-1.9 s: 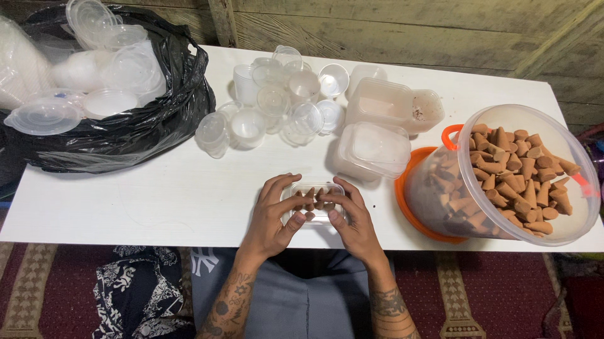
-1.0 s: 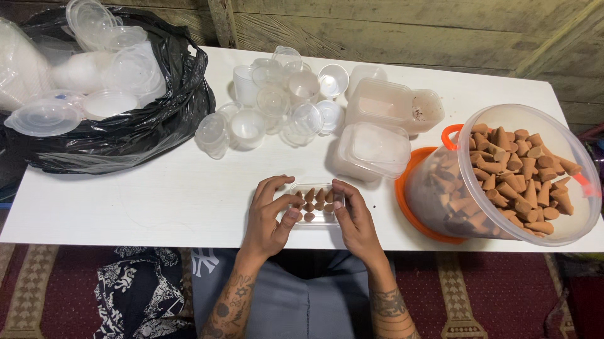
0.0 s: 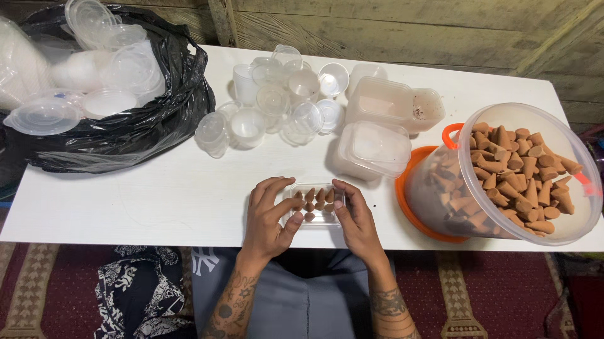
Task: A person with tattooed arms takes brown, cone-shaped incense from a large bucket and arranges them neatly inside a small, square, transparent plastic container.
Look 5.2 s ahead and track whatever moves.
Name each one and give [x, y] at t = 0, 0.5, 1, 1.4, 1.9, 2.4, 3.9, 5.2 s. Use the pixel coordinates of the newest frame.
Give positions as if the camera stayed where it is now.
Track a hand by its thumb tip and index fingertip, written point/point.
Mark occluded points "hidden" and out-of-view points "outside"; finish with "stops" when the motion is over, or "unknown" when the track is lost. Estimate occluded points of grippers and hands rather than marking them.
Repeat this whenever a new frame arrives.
left hand: [303, 215]/[302, 208] [305, 223]/[307, 205] [296, 227]/[297, 223] [311, 244]/[313, 222] [310, 237]/[312, 208] [313, 228]/[317, 191] [304, 218]/[308, 204] [311, 225]/[312, 209]
right hand: [339, 203]/[337, 183] [328, 209]/[322, 200] [328, 208]/[333, 185] [341, 201]/[336, 183] [335, 206]/[329, 192] [333, 206]/[331, 188] [338, 204]/[338, 183] [327, 208]/[323, 189]

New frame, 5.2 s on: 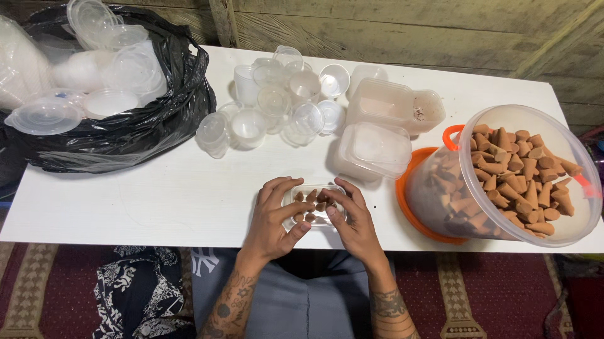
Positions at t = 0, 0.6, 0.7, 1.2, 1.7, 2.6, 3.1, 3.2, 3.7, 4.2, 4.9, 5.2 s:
left hand: [313, 226]/[314, 209] [319, 237]/[318, 209] [325, 243]/[325, 212] [311, 224]/[309, 208] [332, 245]/[325, 204] [327, 228]/[317, 193] [323, 230]/[311, 209] [322, 227]/[309, 204] [324, 221]/[311, 191] [314, 216]/[300, 204] [306, 224]/[297, 221] [316, 235]/[314, 221]
right hand: [328, 208]/[324, 190] [331, 206]/[332, 188] [332, 206]/[331, 190] [339, 205]/[335, 189] [338, 204]/[334, 188] [336, 204]/[324, 190] [338, 203]/[330, 186] [338, 203]/[330, 186] [339, 203]/[331, 184] [338, 202]/[329, 185] [339, 203]/[330, 185] [335, 206]/[326, 187]

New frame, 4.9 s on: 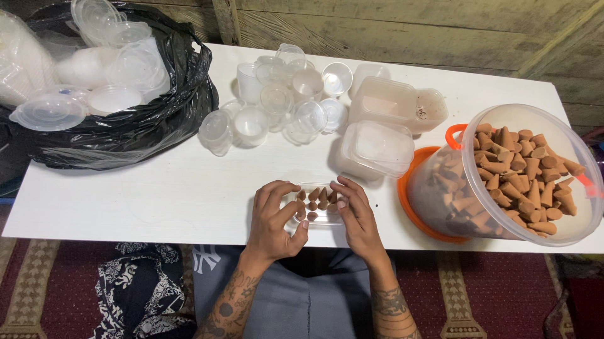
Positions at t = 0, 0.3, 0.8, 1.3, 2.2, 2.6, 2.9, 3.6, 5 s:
small clear plastic container: [315, 204] [316, 204] [317, 205] [317, 205] [316, 205] [317, 204] [317, 204] [317, 205] [328, 214]
left hand: [308, 222]/[299, 219] [318, 234]/[316, 219] [312, 220]/[306, 212] [324, 228]/[319, 191] [314, 214]/[299, 211] [325, 233]/[313, 221] [327, 226]/[320, 194] [317, 215]/[306, 194] [295, 185]/[293, 184]
right hand: [341, 202]/[332, 183] [337, 205]/[328, 186] [340, 202]/[330, 185] [334, 206]/[324, 189] [341, 204]/[339, 180] [341, 203]/[338, 182] [341, 203]/[338, 180] [341, 202]/[339, 179] [367, 182]/[359, 169]

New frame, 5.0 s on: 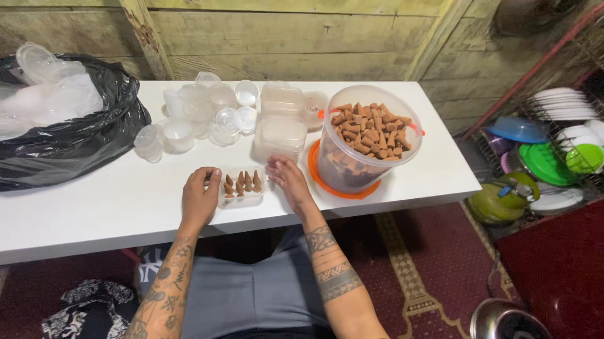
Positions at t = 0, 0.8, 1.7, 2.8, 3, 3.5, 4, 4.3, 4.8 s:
brown incense cone: hidden hidden hidden [343, 129] [267, 148] [249, 188] [257, 193] [257, 193] [252, 194]
left hand: [218, 171]/[218, 173] [319, 123]/[317, 115] [384, 145]/[381, 144] [326, 127]/[329, 117] [251, 145]/[250, 140] [242, 183]/[248, 176] [217, 161]/[193, 130] [241, 198]/[214, 154] [241, 206]/[219, 161]
right hand: [278, 162]/[272, 155] [399, 135]/[394, 126] [404, 137]/[392, 131] [423, 135]/[420, 127] [406, 155]/[408, 134] [267, 178]/[268, 167] [273, 175]/[272, 165] [272, 178]/[270, 167] [264, 191]/[265, 167]

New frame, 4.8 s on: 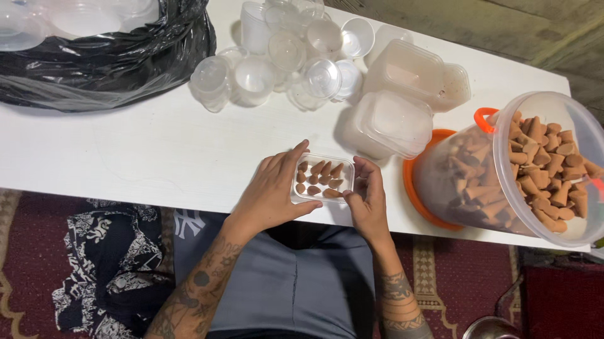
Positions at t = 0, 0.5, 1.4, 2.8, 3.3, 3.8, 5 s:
left hand: [316, 208]/[304, 140] [314, 205]/[304, 143] [313, 201]/[305, 145] [300, 179]/[284, 125] [560, 197]/[579, 185] [535, 127]/[530, 125] [555, 154]/[541, 147]
right hand: [346, 192]/[355, 158] [337, 189]/[357, 158] [331, 191]/[337, 196] [415, 221]/[414, 204] outside [568, 144]/[550, 121] [568, 204]/[570, 187]

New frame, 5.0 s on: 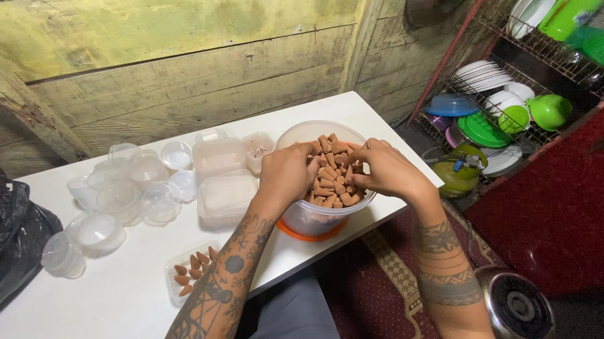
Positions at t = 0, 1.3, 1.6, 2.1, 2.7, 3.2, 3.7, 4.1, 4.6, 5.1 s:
left hand: [317, 158]/[314, 156] [212, 291]/[170, 259] [205, 287]/[167, 259] [207, 285]/[166, 259] [209, 287]/[163, 257] [211, 292]/[163, 260] [210, 293]/[164, 263] [211, 291]/[165, 260] [215, 285]/[168, 257] [209, 291]/[164, 257]
right hand: [350, 180]/[349, 168] [229, 250]/[225, 249] [227, 250]/[222, 240] [223, 255]/[221, 241] stops

